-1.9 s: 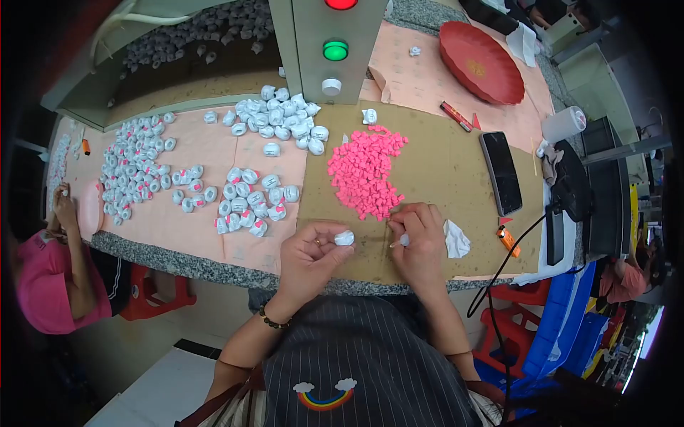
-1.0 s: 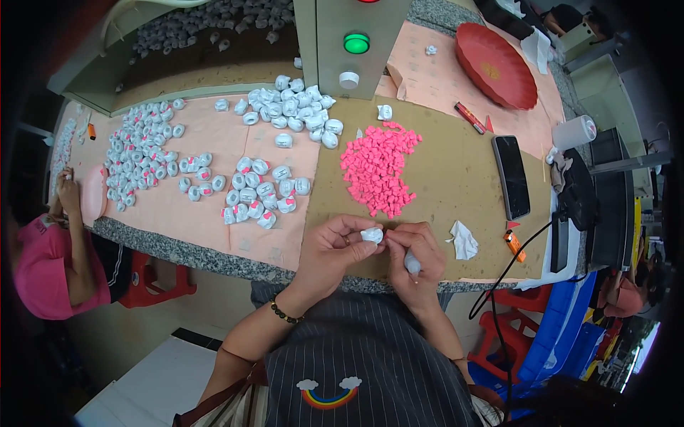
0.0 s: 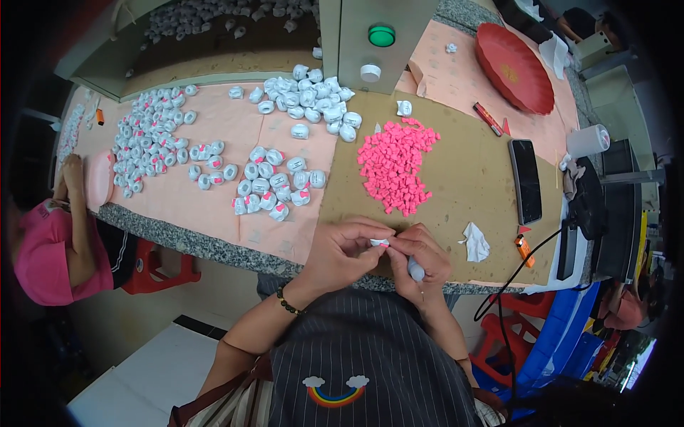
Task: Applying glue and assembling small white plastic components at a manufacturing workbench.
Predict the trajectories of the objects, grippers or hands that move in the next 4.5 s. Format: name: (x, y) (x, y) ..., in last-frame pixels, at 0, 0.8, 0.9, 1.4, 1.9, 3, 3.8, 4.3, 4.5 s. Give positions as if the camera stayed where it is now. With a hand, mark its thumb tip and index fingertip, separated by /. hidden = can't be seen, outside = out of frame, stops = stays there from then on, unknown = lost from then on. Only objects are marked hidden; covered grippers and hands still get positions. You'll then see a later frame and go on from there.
small translucent glue bottle: (416, 270) (394, 237) (400, 235) (411, 225) (433, 267) (426, 271) (450, 255) (400, 234) (394, 238)
white plastic component: (378, 242) (293, 221) stops
white plastic component: (266, 107) (266, 107) (271, 108) (311, 178) (376, 232) hidden (363, 232) (338, 238) (341, 236)
left hand: (377, 248)/(390, 233) (268, 137)/(267, 126) (264, 113)/(262, 104) (312, 187)/(298, 169) (377, 244)/(373, 218) unknown
right hand: (391, 245)/(392, 242) (376, 243)/(382, 224) (380, 238)/(386, 220) (405, 233)/(404, 216) (417, 272)/(435, 252) (410, 274)/(429, 258) (422, 245)/(437, 234) (396, 217)/(397, 212) (391, 218)/(392, 213)

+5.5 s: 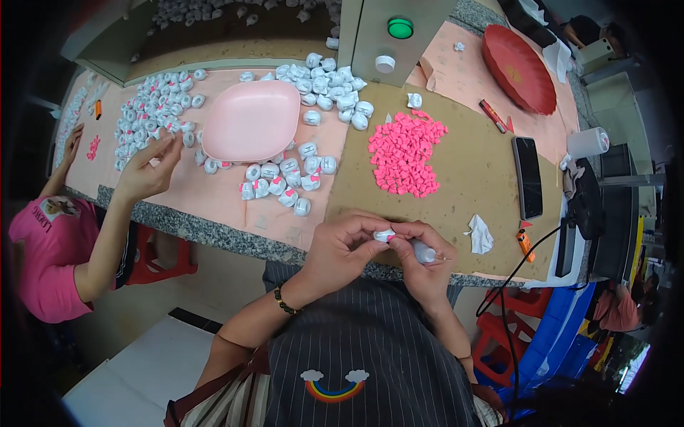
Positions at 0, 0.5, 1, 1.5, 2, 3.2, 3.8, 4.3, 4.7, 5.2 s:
small translucent glue bottle: (424, 253) (421, 266) (417, 266) (405, 241) (418, 229) (449, 261) (434, 262) (436, 263) (439, 259) (457, 208)
white plastic component: (311, 117) (311, 117) (311, 117) (311, 117) (290, 117) (382, 227) stops
left hand: (382, 242)/(388, 227) (382, 251)/(392, 238) (379, 251)/(386, 238) (264, 174)/(263, 163) (288, 125)/(294, 107) (385, 240)/(388, 214) (383, 236)/(385, 216) (384, 236)/(386, 216) (383, 235)/(384, 214) (381, 235)/(381, 213)
right hand: (396, 239)/(396, 228) (391, 247)/(396, 242) (389, 244)/(393, 245) (386, 243)/(392, 224) (397, 238)/(404, 219) (435, 268)/(451, 243) (414, 265)/(436, 247) (416, 264)/(438, 248) (418, 262)/(438, 247) (447, 198)/(446, 189)

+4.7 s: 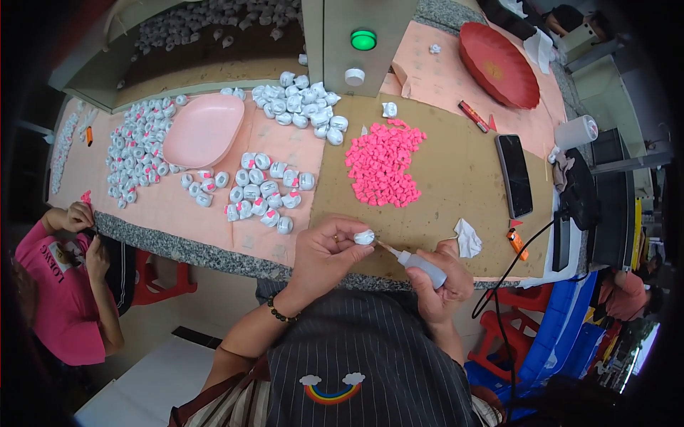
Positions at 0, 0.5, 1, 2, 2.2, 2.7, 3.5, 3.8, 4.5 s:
small translucent glue bottle: (423, 268) (441, 214) (437, 248) (421, 265) (425, 269) (421, 267) (412, 275) (410, 283) (397, 273)
white plastic component: (363, 237) (362, 235) (360, 233) (381, 245) (378, 245) (379, 252) (375, 254) (373, 261) (349, 250)
tiny pink plastic piece: hidden hidden (411, 231) (396, 244) (394, 247) (386, 257) (380, 259) (378, 266) (352, 249)
left hand: (367, 247)/(366, 226) (365, 247)/(363, 226) (363, 244)/(360, 222) (377, 252)/(384, 233) (376, 255)/(382, 234) (374, 258)/(383, 243) (371, 263)/(382, 250) (370, 268)/(383, 253) (352, 255)/(356, 244)
right hand: (402, 272)/(422, 256) (430, 205)/(429, 196) (420, 237)/(422, 231) (400, 246)/(406, 240) (401, 251)/(407, 246) (387, 258)/(392, 253) (381, 261)/(385, 253) (380, 265)/(384, 259) (370, 264)/(374, 254)

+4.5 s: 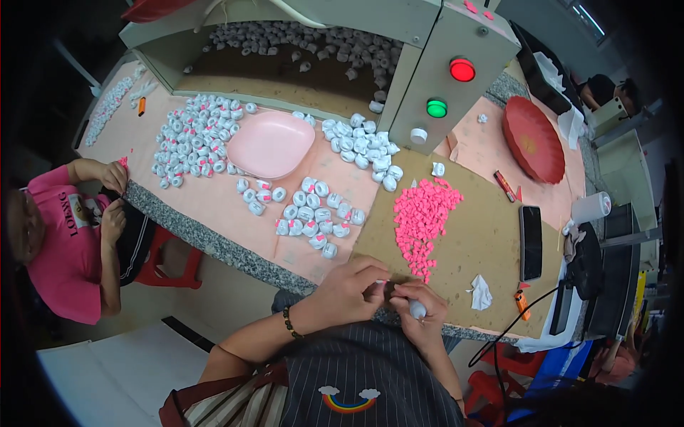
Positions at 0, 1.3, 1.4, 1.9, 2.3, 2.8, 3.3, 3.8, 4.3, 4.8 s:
small translucent glue bottle: (417, 310) (443, 288) (442, 290) (462, 307) (442, 312) (440, 312) (439, 312) (463, 296) (438, 302) (442, 310)
white plastic component: (379, 282) hidden hidden (341, 240) stops
tiny pink plastic piece: hidden hidden hidden hidden hidden hidden hidden hidden (423, 278) (413, 287)
left hand: (381, 287)/(387, 278) (398, 189)/(404, 177) (402, 189)/(406, 179) (398, 291)/(401, 273) (397, 289)/(398, 262) (394, 289)/(398, 264) (395, 289)/(399, 264) (388, 288)/(391, 270) (398, 290)/(404, 272) (397, 292)/(404, 274)
right hand: (395, 297)/(400, 289) (438, 291)/(441, 279) (439, 292)/(441, 279) (447, 310)/(464, 291) (422, 314)/(445, 300) (418, 314)/(442, 301) (419, 316)/(442, 302) (447, 280)/(456, 283) (426, 283)/(429, 277) (415, 293)/(420, 288)

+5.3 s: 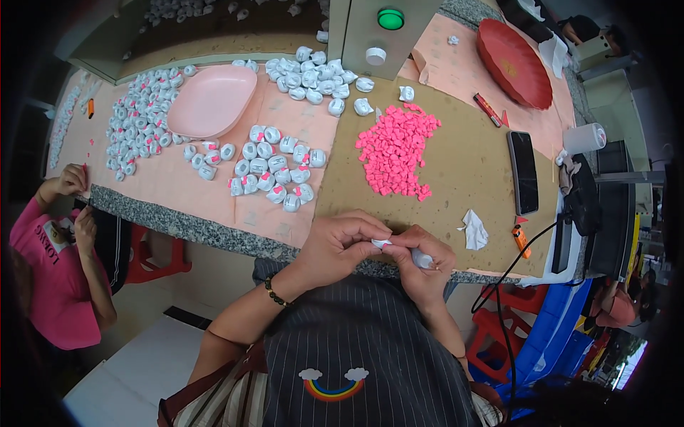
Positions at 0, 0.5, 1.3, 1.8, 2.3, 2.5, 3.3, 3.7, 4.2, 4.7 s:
small translucent glue bottle: (422, 258) (417, 264) (385, 236) (439, 238) (430, 260) (429, 261) (428, 259) (456, 243) (435, 213) (433, 242)
white plastic component: (381, 243) (374, 240) hidden hidden (316, 177) stops
white plastic component: (336, 107) (336, 107) (352, 162) (364, 203) (373, 223) (375, 224) (375, 223) (372, 221) (361, 216) (374, 218)
tiny pink plastic piece: hidden hidden hidden hidden hidden hidden hidden hidden (413, 192) (399, 223)
left hand: (375, 247)/(385, 235) (373, 250)/(383, 236) (335, 118)/(339, 108) (367, 212)/(371, 192) (373, 231)/(381, 211) (374, 233)/(381, 213) (373, 235)/(380, 216) (371, 232)/(376, 213) (362, 229)/(362, 208) (373, 230)/(377, 210)
right hand: (388, 245)/(391, 239) (384, 244)/(387, 239) (375, 242)/(376, 220) (430, 250)/(440, 231) (413, 265)/(436, 249) (410, 266)/(433, 250) (412, 266)/(432, 250) (438, 254)/(447, 242) (422, 198)/(424, 194) (404, 227)/(407, 220)

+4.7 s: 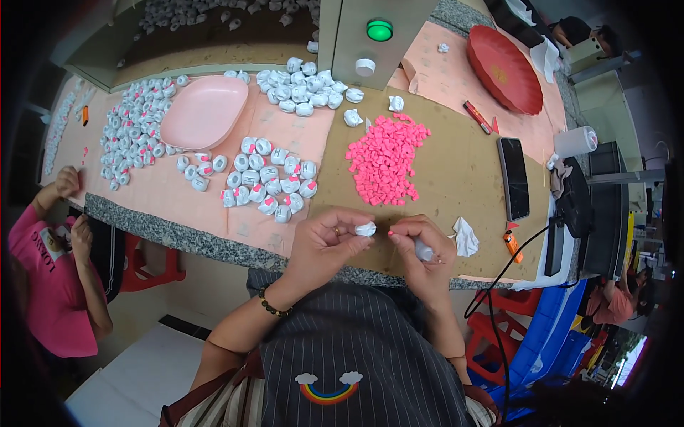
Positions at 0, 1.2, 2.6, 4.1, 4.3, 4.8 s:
small translucent glue bottle: (424, 251) (397, 263) (436, 269) (423, 264) (433, 253) (428, 213)
white plastic component: (366, 228) (357, 245) (318, 179) stops
white plastic component: (353, 117) (353, 117) (367, 233) (366, 235) (363, 234) (359, 226)
tiny pink plastic piece: (390, 233) (366, 246) hidden hidden hidden hidden
left hand: (364, 240)/(368, 220) (357, 245)/(365, 236) (365, 243)/(369, 226) (366, 244)/(365, 221) stops
right hand: (395, 237)/(398, 230) (371, 246)/(375, 244) (419, 276)/(437, 254) (405, 267)/(426, 252) (422, 258)/(432, 247) (421, 204)/(425, 198)

